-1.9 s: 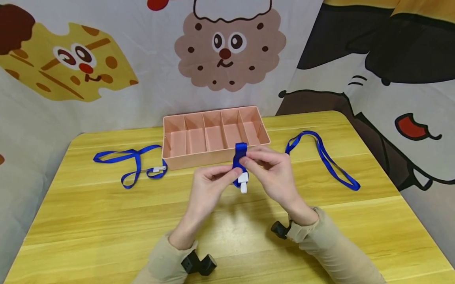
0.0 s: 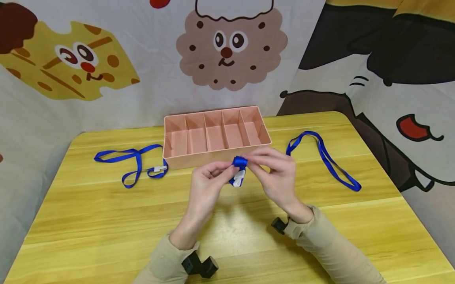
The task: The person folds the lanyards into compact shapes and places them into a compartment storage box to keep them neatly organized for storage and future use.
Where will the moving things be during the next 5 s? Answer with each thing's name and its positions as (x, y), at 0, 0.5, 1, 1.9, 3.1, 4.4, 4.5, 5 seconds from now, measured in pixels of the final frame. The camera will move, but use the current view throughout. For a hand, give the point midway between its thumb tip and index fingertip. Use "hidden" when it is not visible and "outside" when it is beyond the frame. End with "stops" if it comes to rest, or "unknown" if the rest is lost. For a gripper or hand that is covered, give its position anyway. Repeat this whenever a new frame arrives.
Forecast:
blue lanyard with white clip: (239, 169) (234, 172) (236, 171) (232, 160) stops
left hand: (237, 168) (233, 165) (236, 164) (228, 157) stops
right hand: (245, 159) (241, 167) (242, 164) (237, 156) (236, 160) stops

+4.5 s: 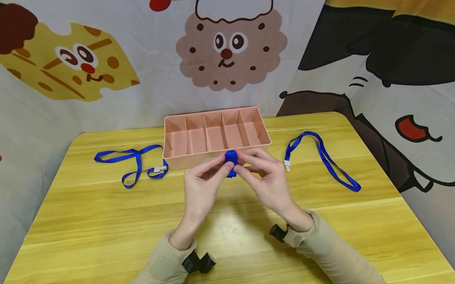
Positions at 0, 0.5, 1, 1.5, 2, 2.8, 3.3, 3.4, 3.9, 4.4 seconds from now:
blue lanyard with white clip: (232, 163) (231, 161) (230, 161) (228, 161) (221, 159) (188, 152) (174, 146) (172, 142) (164, 130) (171, 127)
left hand: (230, 161) (230, 159) (229, 159) (227, 158) (220, 156) (187, 148) (174, 139) (172, 135) (165, 123) (173, 121)

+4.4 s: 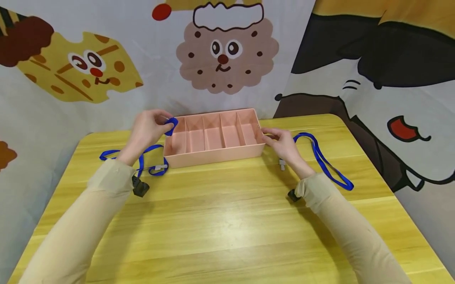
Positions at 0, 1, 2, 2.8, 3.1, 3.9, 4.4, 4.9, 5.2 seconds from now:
blue lanyard with white clip: (171, 126) (177, 135) (180, 141) stops
left hand: (173, 122) (181, 131) (182, 138) (186, 128) (188, 123) (265, 156) (283, 155) (291, 148) (290, 145)
right hand: (263, 132) (263, 133) (263, 133) (274, 129) (287, 132) (322, 148) (326, 153) (322, 156) (320, 157)

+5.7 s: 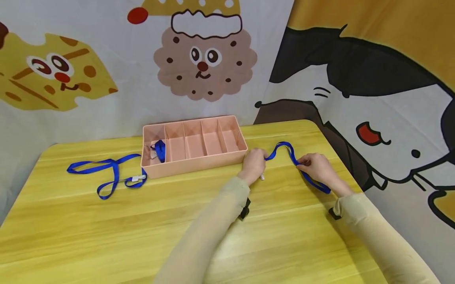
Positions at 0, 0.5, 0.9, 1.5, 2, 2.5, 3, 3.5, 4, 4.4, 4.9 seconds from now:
blue lanyard with white clip: (292, 156) (268, 164) (231, 175) (200, 179) (205, 178) (208, 175) (211, 161) (208, 167) stops
left hand: (267, 159) (244, 179) (202, 194) (177, 202) (194, 180) (196, 181) (197, 171) (195, 172) (196, 174) (193, 171) (187, 169)
right hand: (299, 166) (282, 179) (251, 192) (220, 199) (219, 198) (225, 183) (233, 167) (236, 158) (242, 153) (242, 162) (248, 161)

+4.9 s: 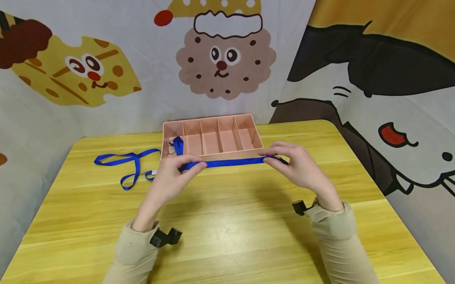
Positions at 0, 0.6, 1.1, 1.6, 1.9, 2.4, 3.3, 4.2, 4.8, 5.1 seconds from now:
blue lanyard with white clip: (229, 163) (228, 161) (224, 167) (218, 170) (221, 169) (223, 172) (224, 168) (229, 176) (235, 177) (239, 172)
left hand: (205, 164) (198, 164) (205, 166) (215, 167) (213, 165) (210, 162) (211, 161) (221, 157) (233, 166) (240, 169)
right hand: (265, 159) (271, 155) (261, 173) (227, 175) (224, 167) (225, 176) (234, 173) (228, 173) (236, 156) (239, 149)

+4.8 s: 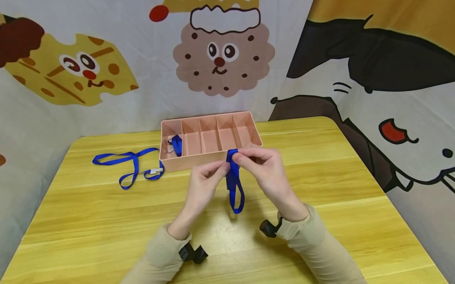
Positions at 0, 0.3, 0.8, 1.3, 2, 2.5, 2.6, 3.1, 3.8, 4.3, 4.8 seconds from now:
blue lanyard with white clip: (233, 177) (238, 172) (238, 171) (235, 171) (237, 168) (241, 171) (242, 171) (253, 166) (255, 165) (259, 165) (259, 163)
left hand: (232, 165) (239, 168) (242, 169) (241, 169) (244, 171) (249, 178) (249, 179) (258, 188) (253, 184) (256, 184) (259, 185)
right hand: (234, 156) (237, 149) (238, 147) (242, 147) (244, 144) (251, 141) (252, 140) (265, 131) (270, 126) (275, 125) (276, 125)

